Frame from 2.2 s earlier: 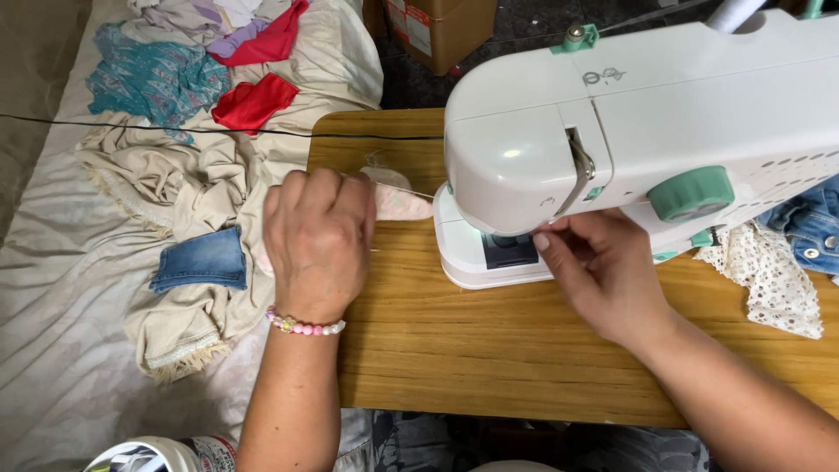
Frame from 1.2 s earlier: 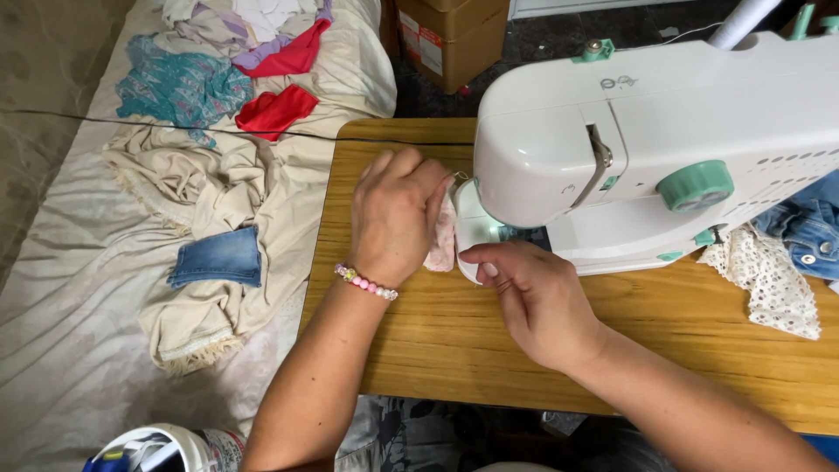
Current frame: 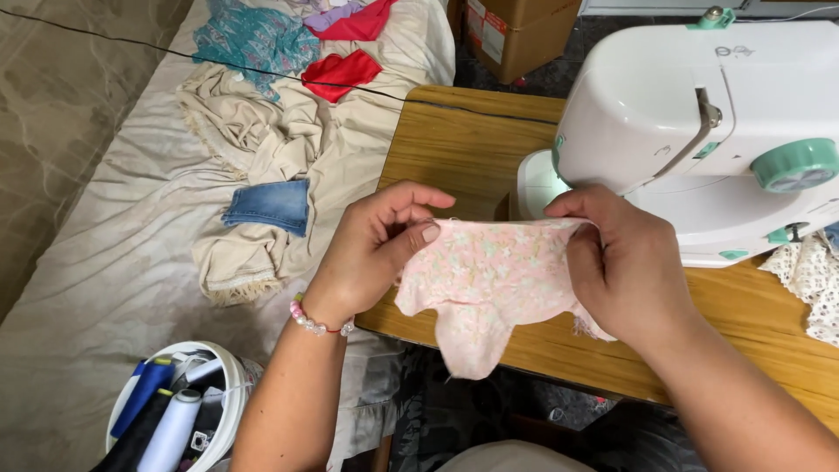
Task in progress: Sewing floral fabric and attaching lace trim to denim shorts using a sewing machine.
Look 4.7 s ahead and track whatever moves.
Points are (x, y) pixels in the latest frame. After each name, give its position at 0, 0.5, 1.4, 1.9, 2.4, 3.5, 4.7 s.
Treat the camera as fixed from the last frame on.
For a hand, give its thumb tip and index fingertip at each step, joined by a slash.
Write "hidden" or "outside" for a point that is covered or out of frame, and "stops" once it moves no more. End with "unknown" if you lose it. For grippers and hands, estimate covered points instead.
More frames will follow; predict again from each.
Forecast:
pink floral fabric: (492, 278) (497, 258) (509, 256) (468, 256) (480, 241) (526, 304) (542, 291)
left hand: (435, 227)/(451, 206) (467, 231)/(473, 197) (415, 228)/(419, 211) (372, 159)/(377, 180) (365, 146)/(342, 195) (569, 209)/(565, 203) (545, 182)/(542, 119)
right hand: (590, 235)/(554, 215) (484, 296)/(500, 283) (570, 206)/(563, 207) (550, 230)/(553, 230) (599, 193)/(591, 198) (546, 412)/(558, 426) (599, 239)/(583, 231)

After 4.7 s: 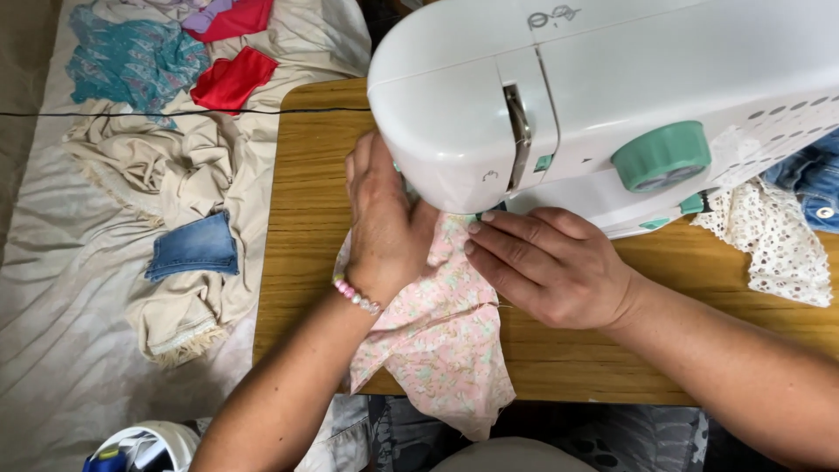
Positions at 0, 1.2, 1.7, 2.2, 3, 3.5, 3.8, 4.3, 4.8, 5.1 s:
left hand: (430, 189)/(401, 120) (483, 284)/(482, 215) (483, 283)/(481, 216) (475, 300)/(467, 211) (478, 299)/(463, 216) (478, 299)/(464, 210) (477, 302)/(468, 208) (484, 303)/(468, 208) (488, 298)/(469, 205) (486, 301)/(468, 200)
right hand: (487, 258)/(470, 249) (525, 152)/(520, 134) (523, 153)/(518, 141) (494, 263)/(475, 246) (492, 273)/(474, 259) (492, 271)/(473, 255) (493, 274)/(477, 262) (498, 284)/(481, 272) stops

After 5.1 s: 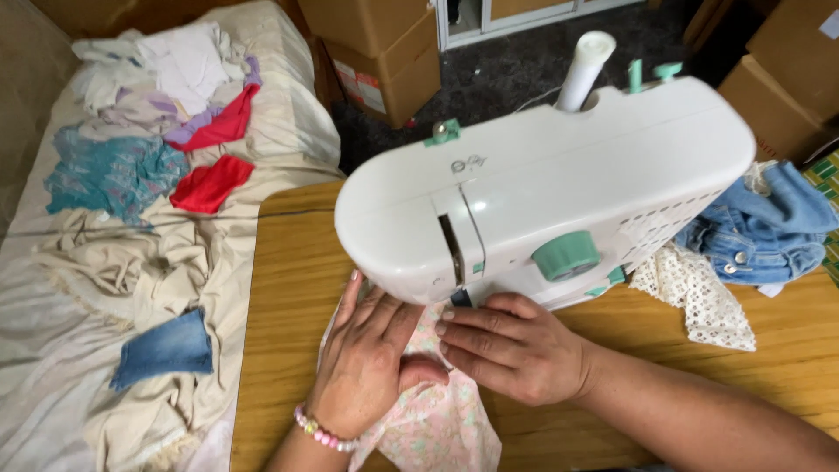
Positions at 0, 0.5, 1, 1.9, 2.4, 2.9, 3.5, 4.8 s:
pink floral fabric: (430, 404) (410, 385) (382, 355) (350, 332) (367, 355) stops
blue denim shorts: (760, 231) (760, 231) (760, 231) (760, 231) (731, 195) (802, 230) (780, 227) (761, 239)
white lace trim: (695, 292) (695, 292) (695, 292) (695, 292) (707, 286) (828, 127) (823, 95) (733, 137)
left hand: (454, 385)/(428, 291) (386, 334)/(356, 281) (318, 305)/(306, 263) (489, 396)/(488, 357) (797, 325)/(756, 242) (772, 155)/(747, 159) (725, 148)/(713, 161) (710, 124)/(694, 129)
right hand: (461, 365)/(445, 352) (451, 370)/(439, 359) (455, 361)/(445, 358) (757, 161)/(763, 133) (752, 148)/(764, 140) (812, 160)/(818, 143) outside/(828, 85) (746, 142)/(743, 111)

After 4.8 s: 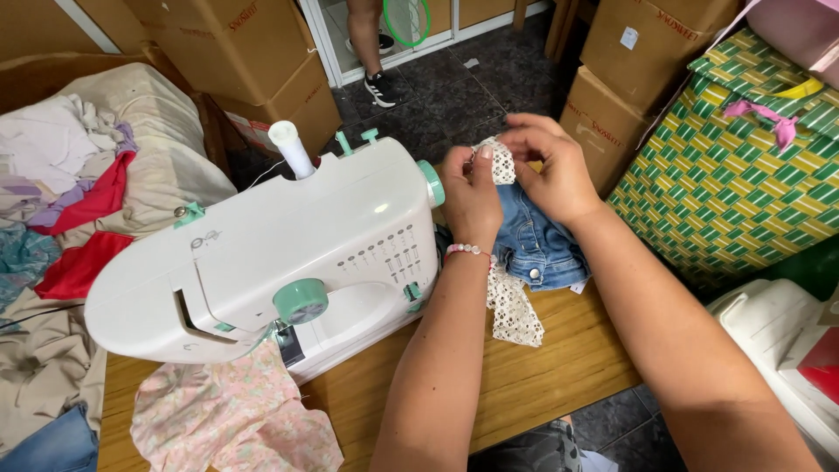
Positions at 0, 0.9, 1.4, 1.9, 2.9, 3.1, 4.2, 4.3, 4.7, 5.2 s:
blue denim shorts: (537, 239) (568, 245) (563, 250) (560, 252) (563, 244) (567, 244) (588, 252) stops
white lace trim: (497, 161) (539, 180) (528, 202) (526, 192) (532, 188) (533, 192) (570, 188) (573, 188) (579, 193) (574, 187)
left hand: (488, 151)/(483, 155) (512, 178)/(538, 174) (513, 192)/(505, 205) (502, 194)/(518, 177) (495, 160)/(502, 169) (470, 177)/(475, 177) (552, 180)/(557, 168) (556, 182)/(562, 170) (564, 179)/(570, 179) (576, 199)/(574, 165)
right hand: (514, 162)/(501, 140) (536, 181)/(514, 148) (527, 200)/(528, 192) (540, 183)/(531, 178) (541, 175)/(538, 165) (552, 173)/(554, 162) (577, 183)/(585, 156) (579, 181)/(588, 152) (582, 182)/(580, 167) (582, 181)/(582, 186)

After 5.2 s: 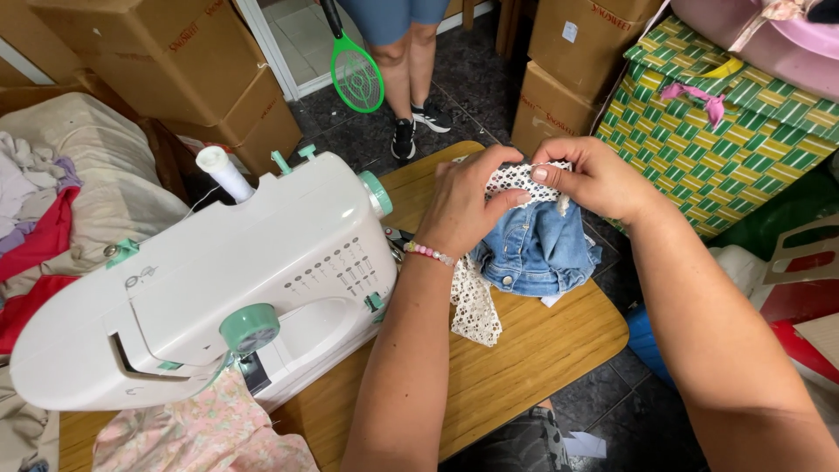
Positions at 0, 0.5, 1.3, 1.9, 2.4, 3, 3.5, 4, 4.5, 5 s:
blue denim shorts: (537, 246) (539, 250) (541, 254) (540, 258) (548, 261) (548, 262) (554, 258) (556, 258) stops
white lace trim: (520, 182) (535, 185) (537, 184) (528, 196) (519, 207) (517, 201) (516, 205) (512, 209) stops
left hand: (525, 193)/(520, 161) (520, 180)/(520, 181) (516, 168)/(520, 173) (503, 178)/(495, 198) (498, 198)/(494, 208) (512, 222)/(493, 221) (504, 227)/(500, 219) (500, 230)/(492, 227) (509, 240)/(503, 242) (507, 236)/(500, 235)
right hand: (529, 176)/(531, 180) (530, 208)/(533, 194) (535, 209)/(534, 194) (540, 192)/(527, 190) (526, 187)/(531, 207) (534, 203)/(523, 202) (545, 185)/(541, 183) (548, 174)/(543, 171) (545, 171)/(544, 177) (543, 170)/(545, 178)

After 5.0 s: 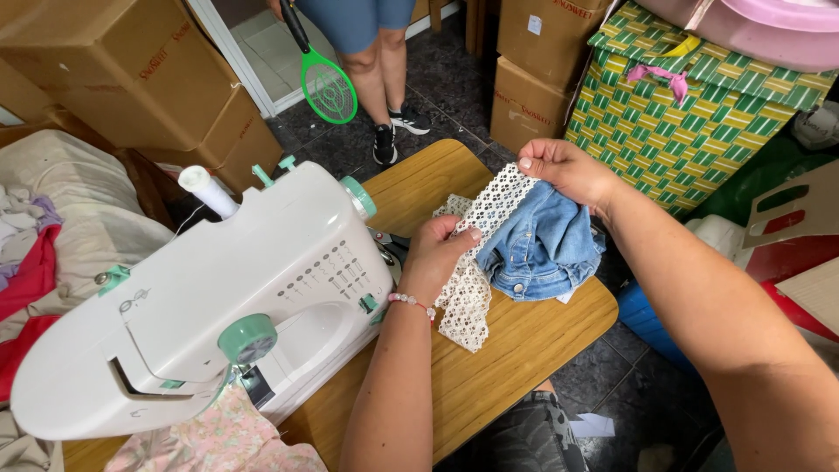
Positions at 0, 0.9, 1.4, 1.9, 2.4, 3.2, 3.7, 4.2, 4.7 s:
white lace trim: (493, 205) (484, 197) (489, 202) (484, 194) stops
left hand: (489, 228)/(482, 228) (470, 233)/(459, 221) (487, 241)/(468, 248) (481, 228)/(468, 234) (476, 219)/(463, 188) (475, 218)/(471, 214) (480, 218)/(470, 201) (473, 218)/(458, 195) (468, 216)/(453, 194)
right hand: (517, 161)/(520, 169) (512, 170)/(510, 174) (518, 173)/(512, 176) (506, 199)/(498, 185) (517, 185)/(510, 164) (519, 182)/(523, 160) stops

